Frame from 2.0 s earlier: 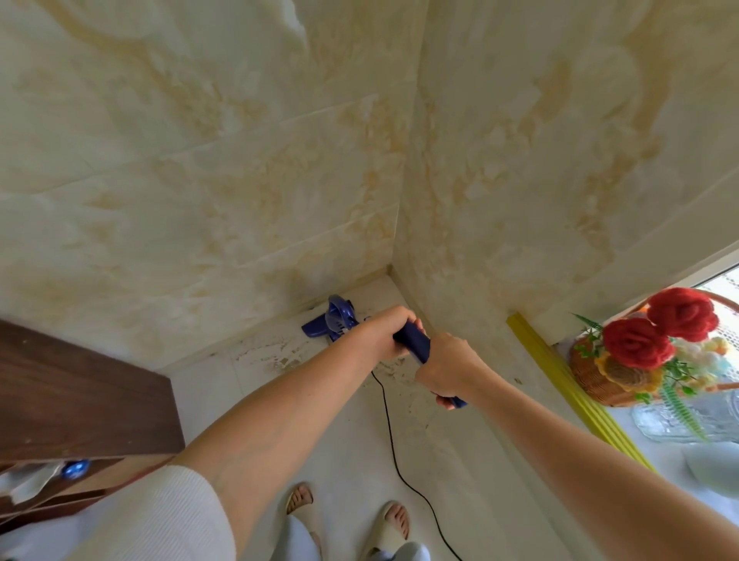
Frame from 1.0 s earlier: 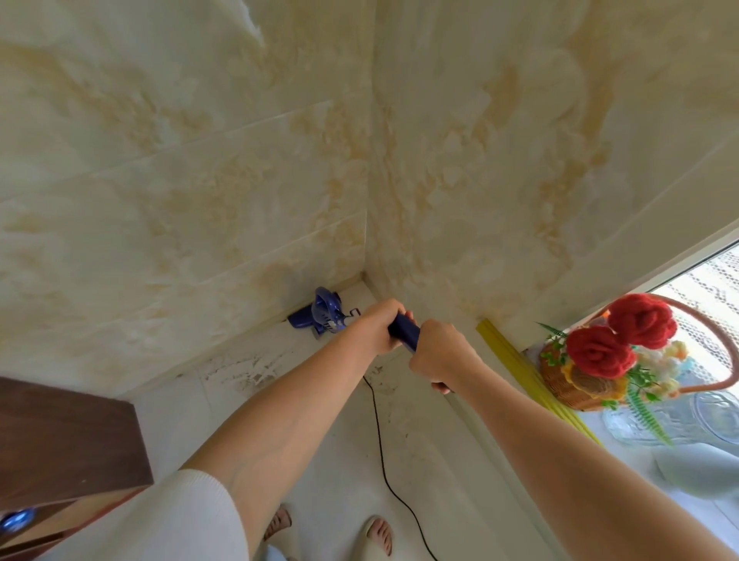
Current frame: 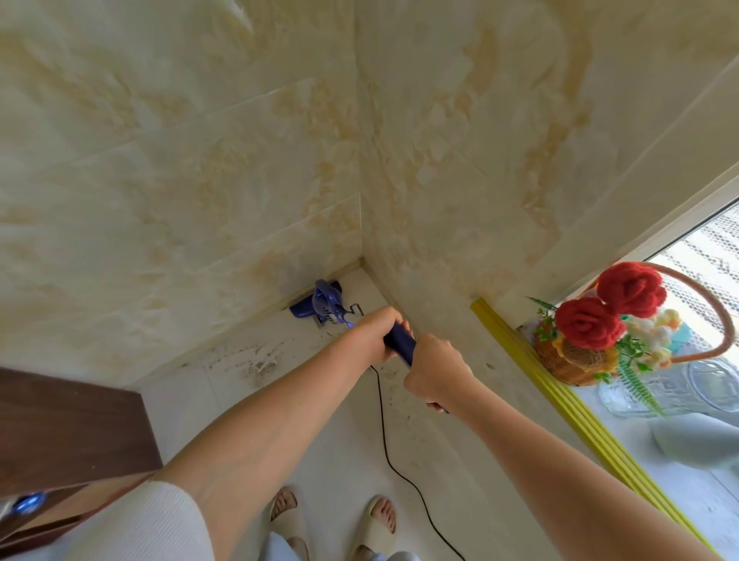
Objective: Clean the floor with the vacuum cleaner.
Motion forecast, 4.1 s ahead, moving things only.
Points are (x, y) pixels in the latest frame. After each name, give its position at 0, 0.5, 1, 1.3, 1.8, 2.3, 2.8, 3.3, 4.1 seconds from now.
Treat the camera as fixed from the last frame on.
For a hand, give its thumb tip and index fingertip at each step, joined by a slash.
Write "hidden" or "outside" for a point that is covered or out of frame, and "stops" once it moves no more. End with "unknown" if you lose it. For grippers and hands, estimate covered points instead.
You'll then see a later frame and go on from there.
blue corded stick vacuum cleaner: (398, 339) (423, 301) (451, 281) (443, 287) (442, 317) (356, 371) (262, 400) (223, 406) (181, 425)
left hand: (400, 329)/(403, 326) (427, 294)/(428, 289) (450, 271)/(444, 262) (440, 282)/(442, 273) (434, 305)/(440, 302) (358, 350)/(361, 355) (272, 384)/(270, 389) (236, 388)/(231, 391) (199, 407)/(194, 411)
right hand: (417, 375)/(414, 354) (444, 330)/(440, 319) (476, 305)/(472, 295) (467, 313)/(464, 302) (459, 355)/(452, 344) (373, 415)/(368, 407) (281, 444)/(276, 436) (233, 452)/(233, 437) (186, 478)/(188, 462)

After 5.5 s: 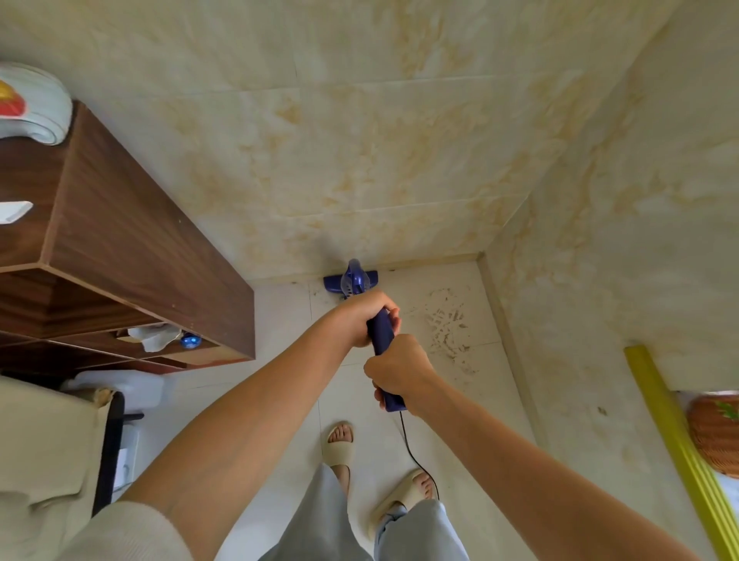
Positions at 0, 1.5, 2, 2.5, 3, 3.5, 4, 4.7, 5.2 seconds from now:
blue corded stick vacuum cleaner: (380, 329) (274, 370) (291, 408) (224, 408) (187, 409) (173, 401) (174, 389) (175, 482) (164, 416)
left hand: (392, 319)/(391, 318) (296, 356)/(287, 360) (319, 382)/(312, 387) (241, 386)/(239, 392) (206, 385)/(202, 391) (193, 384)/(188, 390) (193, 373)/(189, 380) (197, 459)/(189, 470) (192, 398)/(174, 406)
right hand: (380, 371)/(380, 360) (266, 419)/(271, 402) (286, 464)/(291, 442) (207, 465)/(215, 446) (156, 460)/(162, 446) (145, 456)/(149, 443) (145, 440)/(156, 423) (151, 551)/(166, 523) (142, 469)/(156, 447)

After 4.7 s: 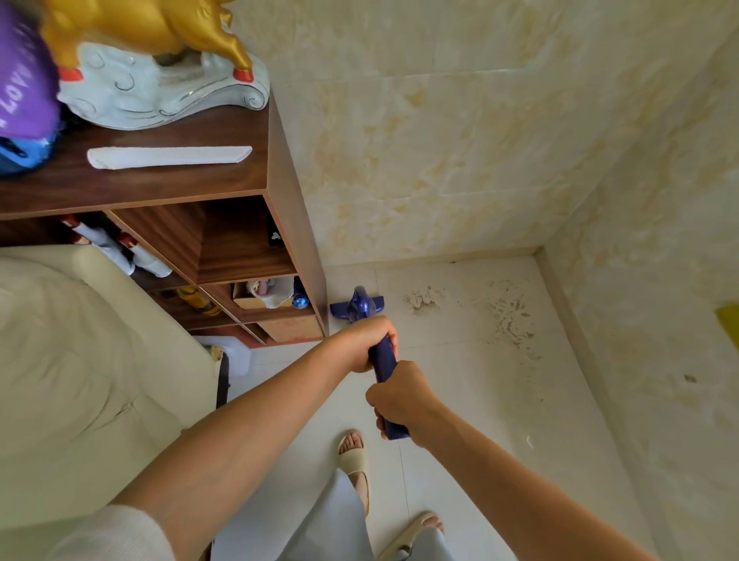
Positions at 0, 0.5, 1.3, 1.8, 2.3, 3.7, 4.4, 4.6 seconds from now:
blue corded stick vacuum cleaner: (382, 355) (357, 313) (423, 298) (453, 272) (480, 290) (593, 285) (594, 273) (621, 295)
left hand: (388, 346)/(392, 347) (370, 305)/(367, 304) (434, 291)/(426, 287) (461, 265)/(460, 265) (481, 287)/(480, 278) (586, 279)/(597, 277) (588, 268)/(597, 264) (612, 288)/(622, 282)
right hand: (379, 398)/(380, 384) (350, 348)/(354, 336) (420, 329)/(420, 322) (459, 300)/(457, 297) (488, 321)/(483, 315) (609, 313)/(599, 308) (610, 300)/(601, 295) (638, 323)/(628, 317)

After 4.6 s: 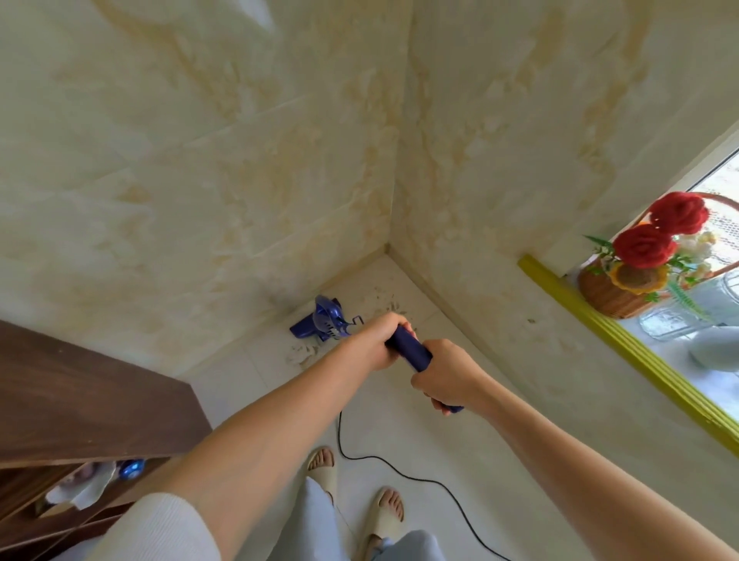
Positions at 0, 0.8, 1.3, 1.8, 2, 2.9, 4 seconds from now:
blue corded stick vacuum cleaner: (406, 345) (393, 264) (414, 278) (474, 278) (450, 266) (486, 252) (470, 242)
left hand: (404, 331)/(402, 329) (395, 259)/(393, 253) (415, 269)/(413, 263) (472, 269)/(473, 263) (453, 259)/(452, 252) (484, 249)/(484, 238) (469, 239)/(471, 230)
right hand: (425, 377)/(418, 370) (415, 289)/(412, 288) (434, 302)/(426, 297) (497, 302)/(489, 296) (471, 289)/(464, 280) (506, 272)/(500, 265) (487, 262)/(482, 254)

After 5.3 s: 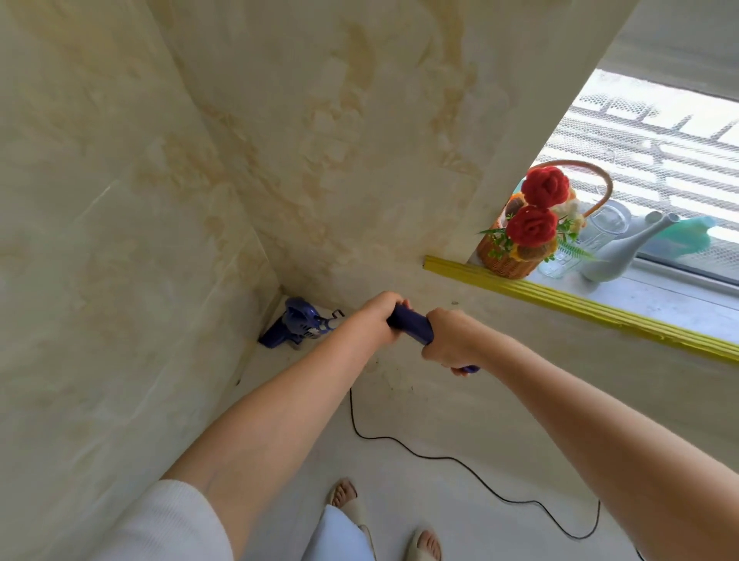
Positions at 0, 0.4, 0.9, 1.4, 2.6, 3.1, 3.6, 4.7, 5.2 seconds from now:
blue corded stick vacuum cleaner: (409, 322) (326, 466) (227, 499) (167, 438) (136, 412) (176, 440) (227, 440) (272, 436) (300, 470)
left hand: (401, 307)/(403, 305) (344, 441)/(339, 452) (269, 472)/(265, 471) (207, 421)/(203, 415) (185, 399)/(182, 393) (217, 426)/(216, 422) (263, 430)/(257, 423) (307, 426)/(303, 419) (329, 456)/(328, 453)
right hand: (433, 349)/(429, 341) (319, 534)/(328, 505) outside/(216, 533) (108, 494)/(128, 477) (64, 460)/(96, 439) (113, 505)/(129, 485) (176, 502)/(191, 480) (219, 493)/(236, 470) (251, 533)/(269, 506)

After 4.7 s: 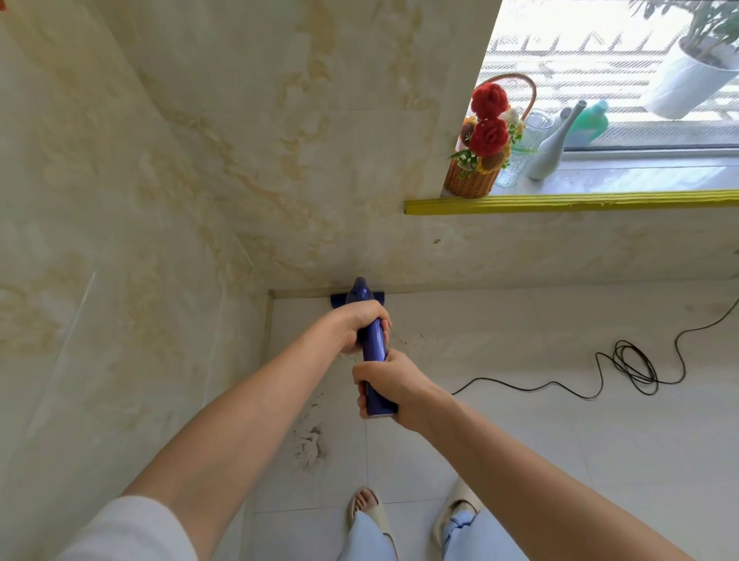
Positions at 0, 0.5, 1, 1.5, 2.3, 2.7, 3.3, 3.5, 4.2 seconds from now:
blue corded stick vacuum cleaner: (372, 339) (405, 353) (445, 333) (440, 332) (546, 351) (604, 357) (608, 345) (613, 349) outside
left hand: (390, 331)/(386, 324) (417, 344)/(417, 338) (453, 329)/(456, 328) (452, 327)/(450, 321) (548, 341)/(550, 337) (596, 343)/(601, 340) (605, 332)/(603, 329) (611, 341)/(610, 335) outside
right hand: (357, 383)/(360, 365) (395, 399)/(396, 382) (435, 376)/(437, 362) (430, 373)/(429, 358) (547, 394)/(543, 380) (612, 397)/(608, 382) (613, 374)/(610, 372) (613, 380)/(623, 380) outside

